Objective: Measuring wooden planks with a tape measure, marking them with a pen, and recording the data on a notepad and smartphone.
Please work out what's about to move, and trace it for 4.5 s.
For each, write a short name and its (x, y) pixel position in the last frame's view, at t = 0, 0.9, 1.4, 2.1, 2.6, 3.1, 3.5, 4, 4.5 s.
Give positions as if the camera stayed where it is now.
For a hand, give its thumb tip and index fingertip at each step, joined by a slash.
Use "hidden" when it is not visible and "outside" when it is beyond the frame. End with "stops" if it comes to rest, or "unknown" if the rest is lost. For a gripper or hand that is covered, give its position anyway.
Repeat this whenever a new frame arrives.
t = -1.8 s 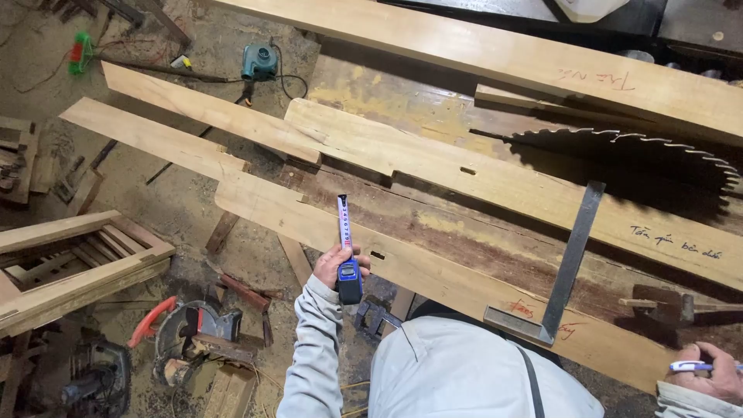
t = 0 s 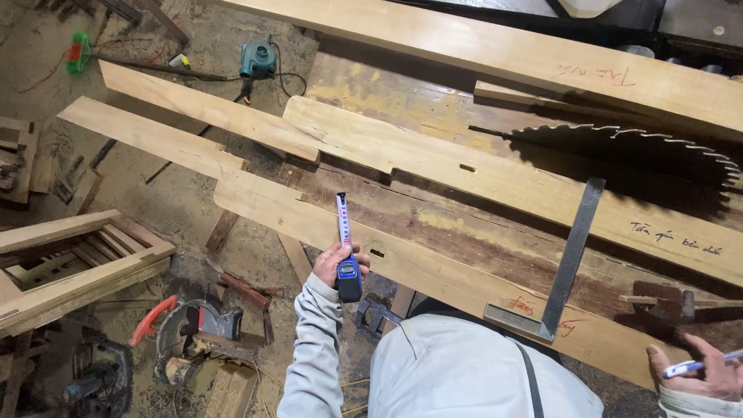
blue and black tape measure: (348, 279) (349, 277) (348, 276) (348, 276) (349, 276) (348, 276) (349, 276) (347, 285) (341, 304)
left hand: (349, 247)/(357, 247) (350, 246)/(358, 245) (349, 245)/(358, 244) (350, 245)/(358, 245) (349, 245)/(358, 245) (350, 244)/(358, 244) (350, 245)/(358, 245) (351, 255)/(358, 260) (347, 272)/(350, 278)

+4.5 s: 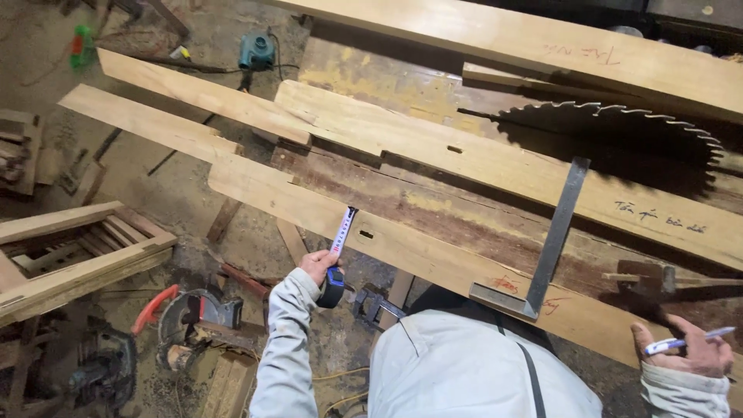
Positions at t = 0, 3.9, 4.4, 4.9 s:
blue and black tape measure: (332, 286) (226, 240) (223, 238) (237, 230)
white and blue pen: (686, 340) hidden hidden (400, 278)
left hand: (338, 255)/(341, 261) (219, 217)/(227, 200) (216, 216)/(223, 197) (237, 205)/(244, 192)

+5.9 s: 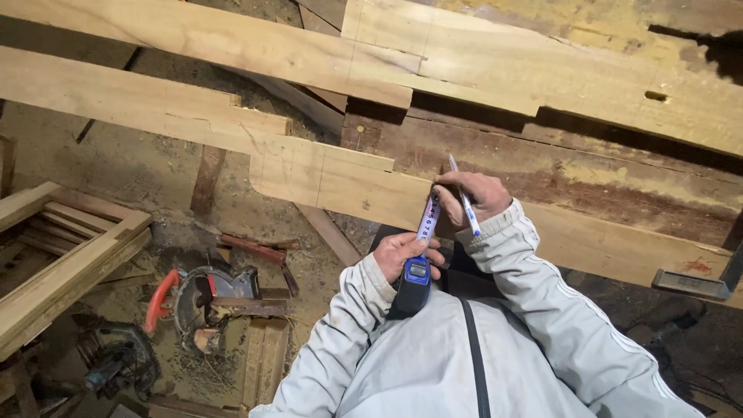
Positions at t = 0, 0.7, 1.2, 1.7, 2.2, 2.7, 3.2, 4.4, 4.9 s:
blue and black tape measure: (413, 282) (412, 282) (418, 283) (434, 275) (433, 279) (433, 279) (434, 278) (400, 282) (397, 282)
white and blue pen: (464, 197) (463, 193) (467, 186) (469, 177) (482, 168) (482, 183) (465, 216) (484, 180) (484, 182)
left hand: (427, 242)/(436, 242) (427, 243)/(438, 243) (428, 241)/(438, 239) (426, 234)/(434, 233) (429, 240)/(433, 242) (430, 238)/(437, 239) (435, 237)/(437, 235) (388, 243)/(399, 238) (384, 241)/(395, 236)
right hand: (434, 187)/(435, 177) (435, 184)/(442, 175) (434, 182)/(442, 168) (439, 184)/(441, 171) (445, 165)/(431, 158) (445, 203)/(438, 191) (436, 232)/(433, 230) (449, 194)/(445, 187) (449, 195)/(446, 192)

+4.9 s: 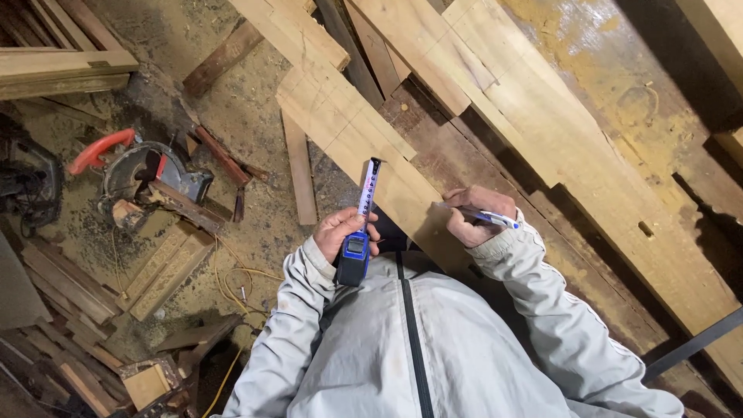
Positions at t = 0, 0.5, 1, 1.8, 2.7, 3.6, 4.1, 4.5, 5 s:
blue and black tape measure: (354, 257) (353, 256) (351, 262) (369, 283) (291, 194) (342, 209) (344, 169) stops
white and blue pen: (482, 215) (485, 215) (529, 237) (559, 344) (531, 345) (528, 343) (457, 243) stops
left hand: (364, 215)/(375, 217) (363, 215)/(375, 216) (362, 220)/(374, 222) (394, 248)/(398, 254) (316, 166)/(319, 166) (370, 174)/(374, 176) (370, 135)/(376, 140) stops
right hand: (446, 209)/(446, 205) (454, 204)/(456, 202) (512, 219)/(497, 208) (542, 329)/(544, 313) (523, 330)/(530, 315) (519, 320)/(524, 313) (443, 221)/(447, 215) (438, 212)/(444, 207) (443, 211)/(445, 209)

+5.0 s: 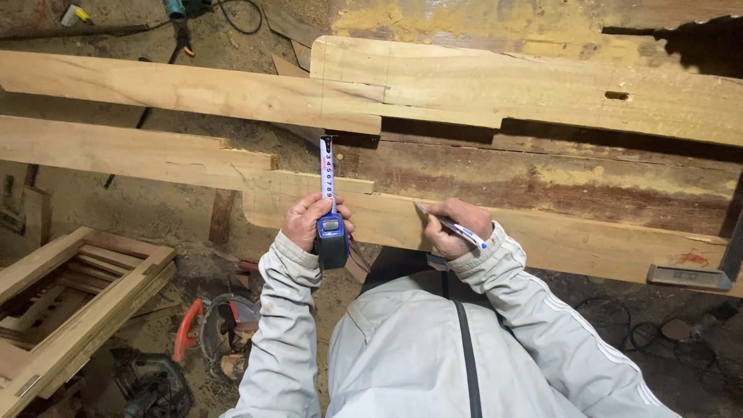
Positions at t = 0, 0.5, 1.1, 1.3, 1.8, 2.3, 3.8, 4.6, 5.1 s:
blue and black tape measure: (332, 238) (388, 253) (543, 195) (574, 171) (564, 174) (563, 175) (370, 297) (445, 314) (677, 333)
white and blue pen: (454, 226) (492, 222) (649, 169) (666, 155) (654, 166) (646, 168) (581, 292) (606, 335) outside
left hand: (332, 200)/(340, 200) (396, 212)/(398, 209) (536, 155)/(542, 152) (566, 136)/(573, 133) (555, 137)/(562, 134) (554, 136)/(561, 132) (384, 263)/(393, 265) (464, 299)/(462, 306) unknown
right hand: (425, 215)/(426, 212) (468, 208)/(456, 199) (614, 160)/(614, 144) (630, 149)/(629, 136) (623, 159)/(619, 154) (617, 161)/(615, 155) (559, 282)/(561, 268) (598, 320)/(581, 302) outside

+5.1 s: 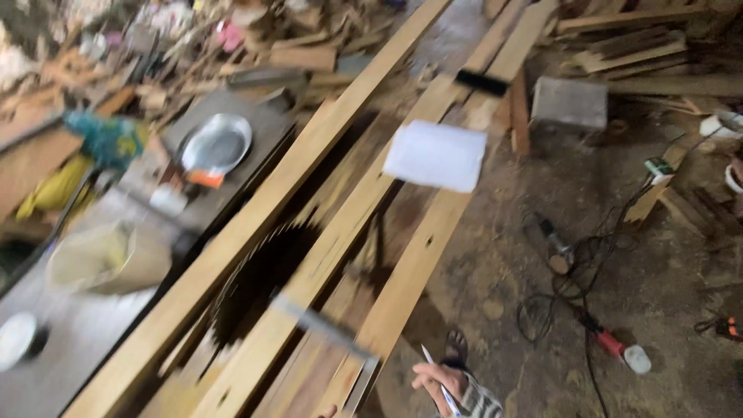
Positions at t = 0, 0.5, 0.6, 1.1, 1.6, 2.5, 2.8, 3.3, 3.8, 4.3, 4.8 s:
blue and black tape measure: outside (396, 300) (413, 268) (390, 213) stops
white and blue pen: (442, 384) (538, 260) (525, 247) (513, 121) (465, 161) (459, 164) (479, 178) (482, 150) stops
white paper notepad: (435, 157) (435, 157) (435, 157) (435, 157) (435, 157) (416, 162) (398, 190) (402, 174) stops
right hand: (424, 380)/(415, 367) (525, 251)/(513, 248) (511, 236)/(504, 234) (497, 126)/(489, 115) (453, 161)/(445, 154) (454, 171)/(447, 168) (461, 168)/(455, 173) (468, 158)/(466, 157) stops

